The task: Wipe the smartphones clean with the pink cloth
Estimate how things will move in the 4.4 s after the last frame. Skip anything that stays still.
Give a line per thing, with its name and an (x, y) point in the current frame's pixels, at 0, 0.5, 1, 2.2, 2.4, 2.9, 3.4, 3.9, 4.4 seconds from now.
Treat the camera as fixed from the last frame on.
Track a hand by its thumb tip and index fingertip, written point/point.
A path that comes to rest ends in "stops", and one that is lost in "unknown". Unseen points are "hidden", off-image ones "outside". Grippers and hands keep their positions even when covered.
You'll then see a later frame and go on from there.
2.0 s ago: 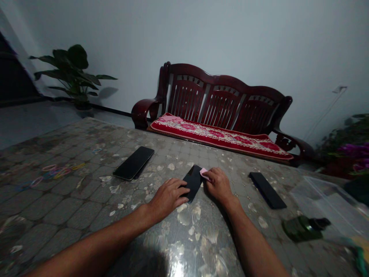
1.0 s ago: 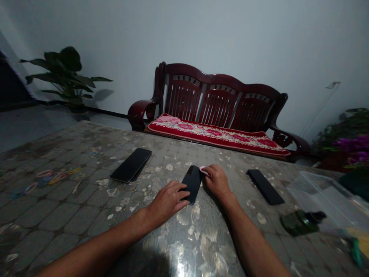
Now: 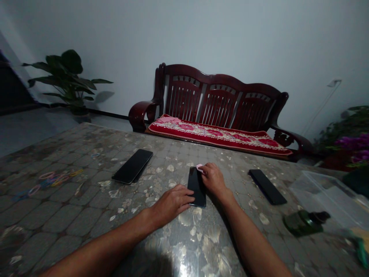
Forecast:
pink cloth: (200, 168) (193, 168) (192, 169) (194, 176) (192, 179) (194, 176) (197, 176) stops
right hand: (203, 173)/(197, 170) (197, 172)/(192, 171) (198, 177)/(191, 176) (200, 183)/(192, 182) (199, 185)/(192, 184) (200, 184)/(192, 182) (203, 183)/(196, 181) (205, 184)/(197, 182) (207, 183)/(200, 182)

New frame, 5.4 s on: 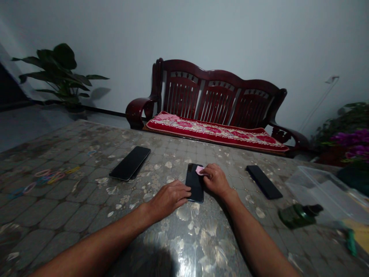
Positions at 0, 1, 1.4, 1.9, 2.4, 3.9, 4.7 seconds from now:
smartphone with iridescent blue back: (195, 182) (195, 182) (195, 182) (195, 182) (195, 182) (193, 175) (194, 175)
pink cloth: (200, 171) (198, 174) (197, 172) (196, 174) (197, 174) (191, 179) (199, 179)
left hand: (188, 199)/(191, 197) (188, 199)/(191, 197) (188, 199)/(191, 197) (188, 199)/(191, 197) (187, 200)/(191, 197) (187, 190)/(187, 191) (186, 191)/(187, 188)
right hand: (207, 178)/(200, 176) (205, 180)/(198, 179) (203, 178)/(197, 177) (202, 180)/(197, 180) (203, 180)/(197, 180) (198, 185)/(192, 185) (203, 181)/(199, 181)

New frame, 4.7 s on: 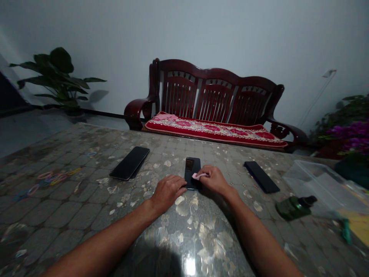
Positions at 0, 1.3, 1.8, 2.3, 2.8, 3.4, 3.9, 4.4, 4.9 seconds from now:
smartphone with iridescent blue back: (193, 172) (191, 172) (193, 171) (189, 167) (188, 165) (185, 159) stops
pink cloth: (197, 176) (208, 181) (208, 178) (206, 175) (208, 170) (214, 157) (199, 161) (196, 159) (197, 160)
left hand: (185, 189)/(186, 186) (193, 169)/(186, 163) (196, 166)/(195, 167) (189, 164)/(192, 165) (187, 160)/(194, 160) (179, 151)/(187, 148) (179, 151)/(190, 151) stops
right hand: (202, 178)/(197, 178) (208, 178)/(206, 176) (209, 176)/(204, 174) (209, 172)/(204, 171) (210, 168)/(206, 166) (217, 158)/(212, 156) (201, 168)/(194, 161) stops

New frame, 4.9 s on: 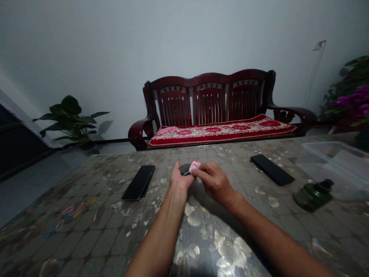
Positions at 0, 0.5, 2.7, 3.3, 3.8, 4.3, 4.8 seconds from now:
smartphone with iridescent blue back: (185, 168) (186, 169) hidden (190, 162) (194, 159) (201, 165) (200, 177)
pink cloth: (195, 167) (198, 165) (201, 168) (210, 166) (210, 164) (213, 164) (211, 172)
right hand: (201, 175)/(191, 171) (202, 174)/(192, 170) (209, 176)/(198, 172) (212, 167)/(206, 167) (211, 165)/(205, 164) (216, 166)/(208, 164) (214, 173)/(208, 174)

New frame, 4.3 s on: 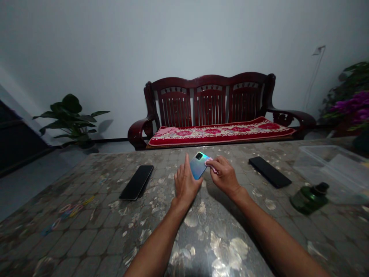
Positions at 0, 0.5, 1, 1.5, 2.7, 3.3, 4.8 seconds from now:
smartphone with iridescent blue back: (199, 165) (198, 177) (198, 180) (197, 183) (202, 193) stops
pink cloth: (211, 165) (209, 173) (209, 176) (207, 177) (204, 177) (202, 179) (200, 183)
left hand: (199, 177)/(186, 154) (198, 189)/(188, 165) (199, 191)/(190, 169) (200, 191)/(190, 171) (193, 183)/(198, 173) (192, 177)/(199, 172) (189, 178)/(199, 173)
right hand: (214, 167)/(206, 165) (212, 174)/(206, 175) (211, 176)/(205, 177) (209, 177)/(205, 178) (204, 176)/(202, 177) (205, 180)/(202, 182) (202, 185)/(196, 185)

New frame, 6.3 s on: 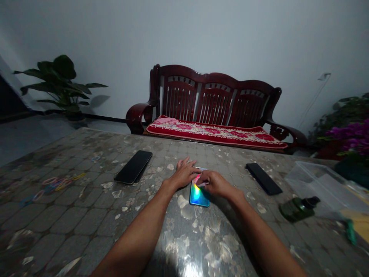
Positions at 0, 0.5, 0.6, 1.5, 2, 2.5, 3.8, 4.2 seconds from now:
smartphone with iridescent blue back: (200, 188) (199, 187) (199, 187) (198, 188) (194, 178) (195, 181) (189, 182) (190, 181)
pink cloth: (202, 183) (204, 191) (205, 190) (219, 177) (217, 171) (205, 175) (193, 179) (199, 177)
left hand: (196, 175)/(201, 173) (193, 176)/(203, 174) (194, 177)/(205, 175) (185, 181)/(203, 174) (181, 182)/(186, 170) (189, 188)/(185, 176) (182, 190)/(187, 178) (179, 192)/(187, 179)
right hand: (204, 186)/(197, 187) (205, 193)/(198, 196) (204, 193)/(199, 194) (216, 183)/(212, 179) (213, 174)/(210, 172) (206, 176)/(203, 177) (197, 181)/(193, 181) (201, 181)/(197, 181)

